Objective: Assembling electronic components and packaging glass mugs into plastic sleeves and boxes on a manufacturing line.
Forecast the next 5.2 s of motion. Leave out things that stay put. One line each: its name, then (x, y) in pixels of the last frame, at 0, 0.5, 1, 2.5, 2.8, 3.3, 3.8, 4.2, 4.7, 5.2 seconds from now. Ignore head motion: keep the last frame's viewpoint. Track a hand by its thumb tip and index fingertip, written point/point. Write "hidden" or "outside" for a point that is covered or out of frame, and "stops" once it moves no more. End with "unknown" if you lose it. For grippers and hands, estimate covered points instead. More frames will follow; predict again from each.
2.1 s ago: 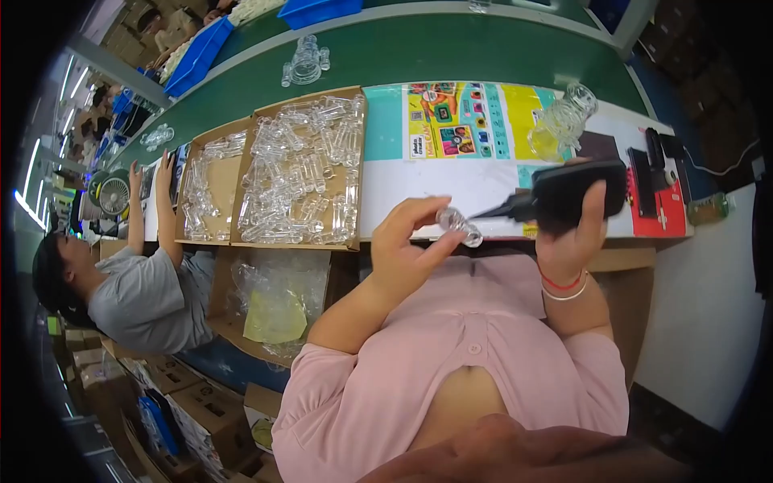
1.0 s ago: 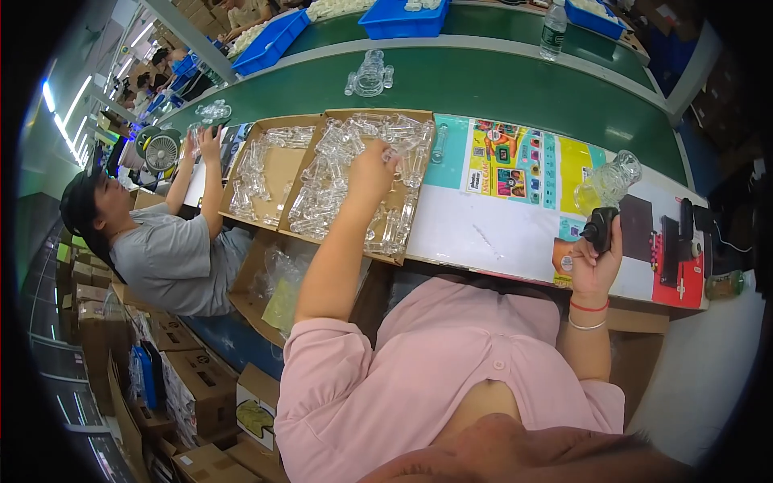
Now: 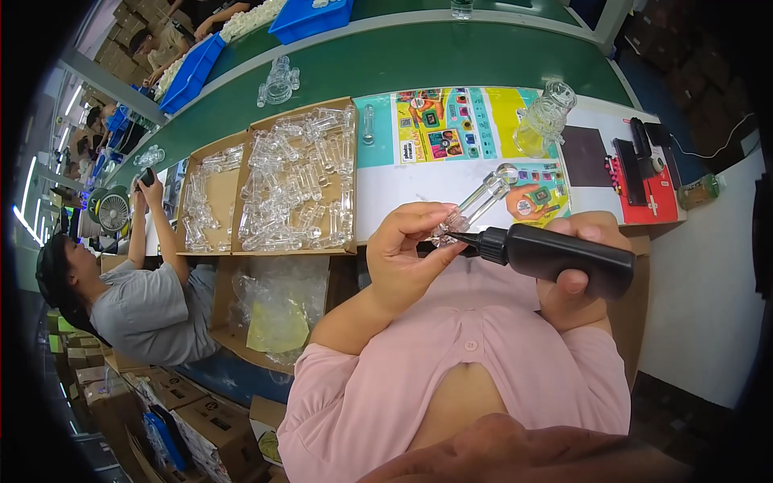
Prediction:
black glue bottle: (558, 257) (558, 249) (557, 245) (537, 317) (532, 316) (589, 201) (607, 143) (590, 136) stops
small clear plastic arm piece: (477, 203) (475, 206) (470, 211) (477, 241) (469, 229) (474, 216) (495, 209) (518, 189) (525, 180) (564, 180)
left hand: (460, 248)/(442, 217) (460, 250)/(442, 221) (452, 248)/(442, 223) (453, 259)/(442, 222) (455, 256)/(439, 222) (462, 238)/(450, 212) (488, 190)/(491, 178) (512, 171)/(517, 164) (520, 166)/(522, 168) (527, 157)/(498, 130)
right hand: (559, 281)/(586, 227) (580, 276)/(579, 206) (571, 263)/(580, 202) (524, 351)/(561, 321) (518, 349)/(554, 324) (627, 208)/(631, 158) (612, 143)/(611, 132) (581, 138)/(598, 130) (599, 146)/(630, 135) (573, 178)/(577, 160)

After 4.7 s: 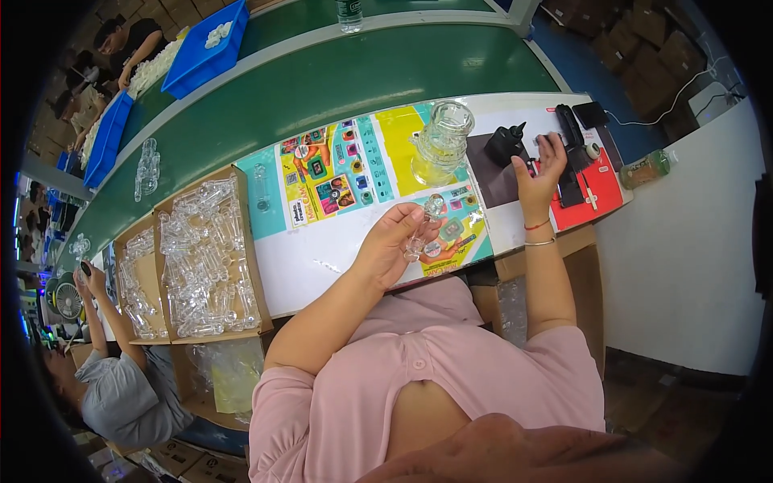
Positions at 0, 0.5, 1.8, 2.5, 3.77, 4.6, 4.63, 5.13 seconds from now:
small clear plastic arm piece: (262, 188) (262, 188) (262, 188) (262, 188) (313, 212) (348, 321) stops
small clear plastic arm piece: (425, 226) (474, 216) (401, 293) hidden hidden (254, 345) (254, 348) (260, 363)
clear hollow figurine body: (442, 142) (442, 142) (338, 272) (353, 405) (211, 303) (261, 328) (261, 329) (270, 329)
left hand: (417, 212)/(421, 212) (428, 192)/(393, 166) (368, 322)/(339, 236) (366, 394)/(351, 365) (228, 341)/(248, 267) (290, 366)/(264, 279) (292, 369)/(260, 282) (329, 369)/(255, 302)
right hand: (517, 156)/(555, 136) (483, 212)/(488, 187) (410, 292)/(414, 256) (376, 367)/(327, 360) (319, 214)/(310, 198) (356, 300)/(338, 292) (357, 301)/(339, 293) (357, 315)/(348, 296)

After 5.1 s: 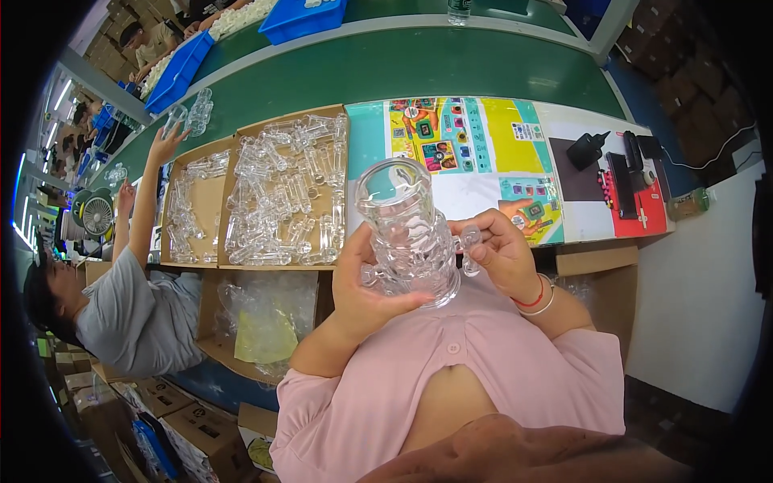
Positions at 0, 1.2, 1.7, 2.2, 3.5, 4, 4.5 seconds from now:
small clear plastic arm piece: (470, 250) hidden (389, 70) (374, 65) hidden hidden hidden
small clear plastic arm piece: (368, 277) hidden (350, 71) (330, 71) hidden hidden hidden
clear hollow figurine body: (408, 232) (461, 210) (369, 50) (348, 68) stops
left hand: (431, 300)/(373, 217) (456, 249)/(441, 189) (367, 55)/(360, 47) (287, 118)/(272, 98) (195, 218)/(193, 217) (547, 332)/(555, 287) (647, 428)/(663, 406)
right hand: (475, 248)/(466, 231) (503, 177)/(472, 166) (503, 228)/(502, 213) (509, 229)/(507, 221) (627, 265)/(639, 262) (522, 373)/(525, 373) (496, 393)/(501, 390)

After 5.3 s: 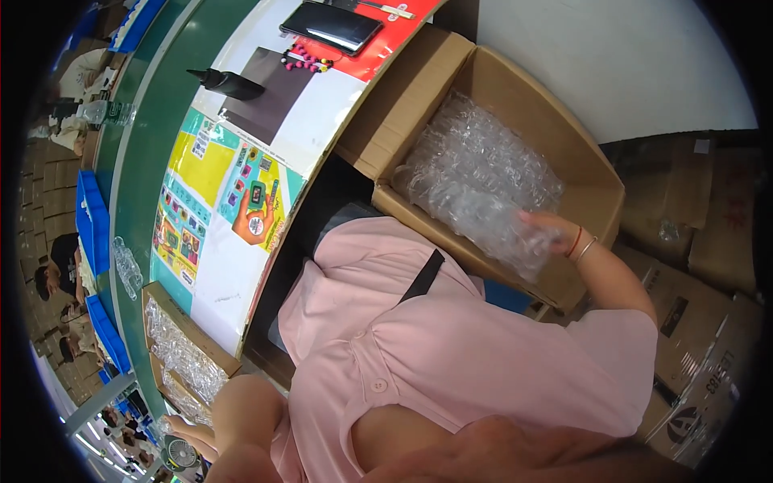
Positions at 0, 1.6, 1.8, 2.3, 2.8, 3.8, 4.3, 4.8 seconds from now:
clear hollow figurine body: hidden (415, 191) (384, 199) (92, 366) (59, 349) hidden (139, 222) (136, 221)
clear hollow figurine body: hidden hidden hidden (124, 332) (93, 339) (56, 328) hidden (101, 384)
clear hollow figurine body: hidden hidden hidden (165, 303) (127, 320) (113, 293) stops
clear hollow figurine body: hidden hidden hidden (221, 278) (151, 320) (143, 308) stops
clear plastic sleeve: hidden (414, 191) (381, 197) (97, 348) (61, 328) hidden (147, 200) (121, 193)
clear plastic sleeve: hidden hidden hidden (134, 320) (100, 320) (64, 299) hidden (107, 365)
clear plastic sleeve: hidden hidden hidden (175, 303) (130, 326) (113, 308) stops
left hand: outside (383, 249)/(401, 227) (328, 270)/(293, 230) (95, 410)/(73, 374) unknown
right hand: (520, 215)/(505, 220) (405, 171)/(396, 176) (447, 171)/(437, 173) (322, 162)/(318, 165) (185, 224)/(186, 228) unknown

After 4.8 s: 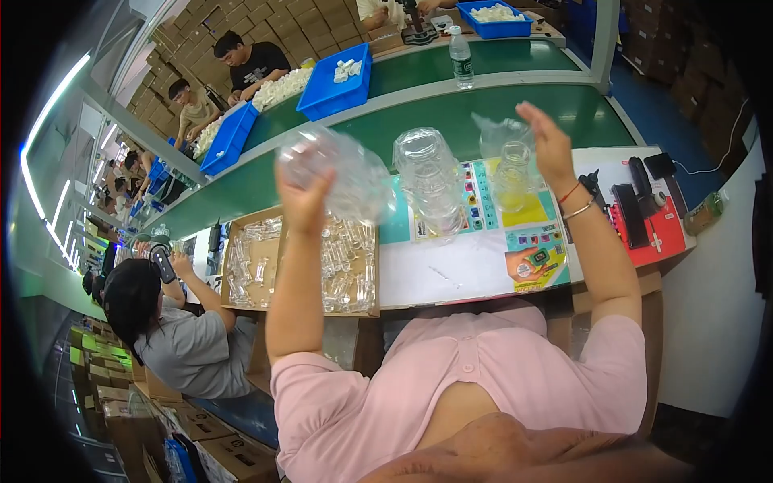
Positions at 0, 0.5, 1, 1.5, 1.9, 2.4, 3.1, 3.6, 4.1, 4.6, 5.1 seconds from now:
clear hollow figurine body: (338, 175) (395, 226) stops
clear hollow figurine body: (426, 167) (426, 167) (426, 167) (426, 167) (411, 138) (380, 108) (399, 177) stops
clear plastic sleeve: (507, 147) (485, 151) (513, 188) (534, 219) (547, 240) (462, 195) (506, 282) (276, 340) hidden hidden hidden
clear plastic sleeve: (335, 173) (345, 191) (311, 195) (329, 179) (346, 164) (308, 159) (281, 291) (276, 340) hidden hidden hidden
clear plastic sleeve: (429, 175) (429, 175) (415, 162) (494, 206) (548, 240) (462, 195) (506, 284) (275, 340) hidden hidden hidden
left hand: (332, 170)/(304, 142) (333, 181)/(323, 170) (323, 189)/(318, 184) (416, 157)/(400, 121) (404, 130)/(391, 90) (365, 74)/(344, 47) (443, 238)/(429, 162) (290, 330)/(278, 325) (345, 369)/(328, 357) (253, 311)/(251, 309) (252, 287)/(247, 285)
right hand: (534, 123)/(524, 107) (465, 69)/(459, 56) (420, 137)/(429, 126) unknown

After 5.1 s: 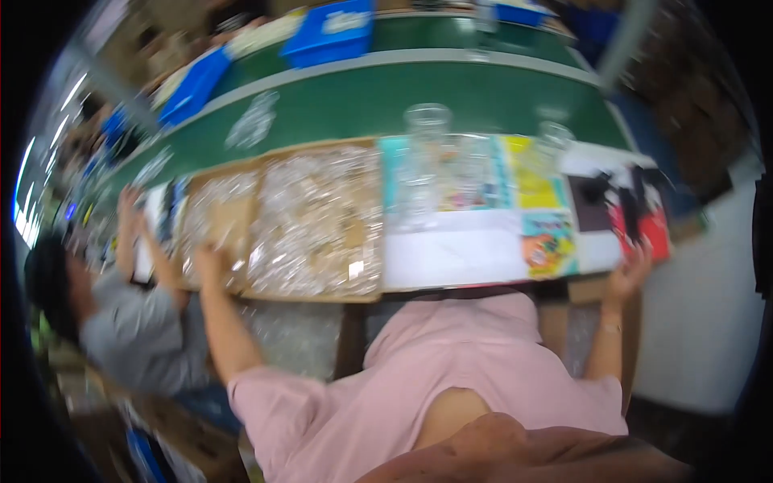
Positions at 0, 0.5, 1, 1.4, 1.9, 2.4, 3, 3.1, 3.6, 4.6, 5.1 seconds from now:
black glue bottle: (595, 188) (599, 181) (616, 218) (574, 246) (641, 180) (580, 197) (577, 282) (574, 293) (566, 307) (574, 293) (566, 326)
small clear plastic arm piece: hidden (335, 263) (465, 245) (452, 253) (493, 258) (473, 246) (482, 260) (481, 259) (485, 262) (480, 267) (471, 274)
left hand: (211, 264)/(205, 262) (308, 264)/(303, 247) (470, 254)/(472, 233) (444, 267)/(442, 251) (479, 279)/(472, 255) (460, 271)/(449, 246) (465, 291)/(452, 267) (463, 291)/(451, 269) (467, 294)/(455, 274) (466, 296)/(462, 282) (464, 295)/(462, 277)
right hand: (624, 244)/(638, 233) (589, 189)/(607, 179) (601, 220)/(612, 201) (567, 266)/(577, 235) (654, 192)/(638, 161) (604, 176)/(583, 169) (606, 255)/(578, 211) (603, 271)/(581, 220) (569, 308)/(585, 248) (584, 283)/(586, 235) (552, 354)/(585, 299)

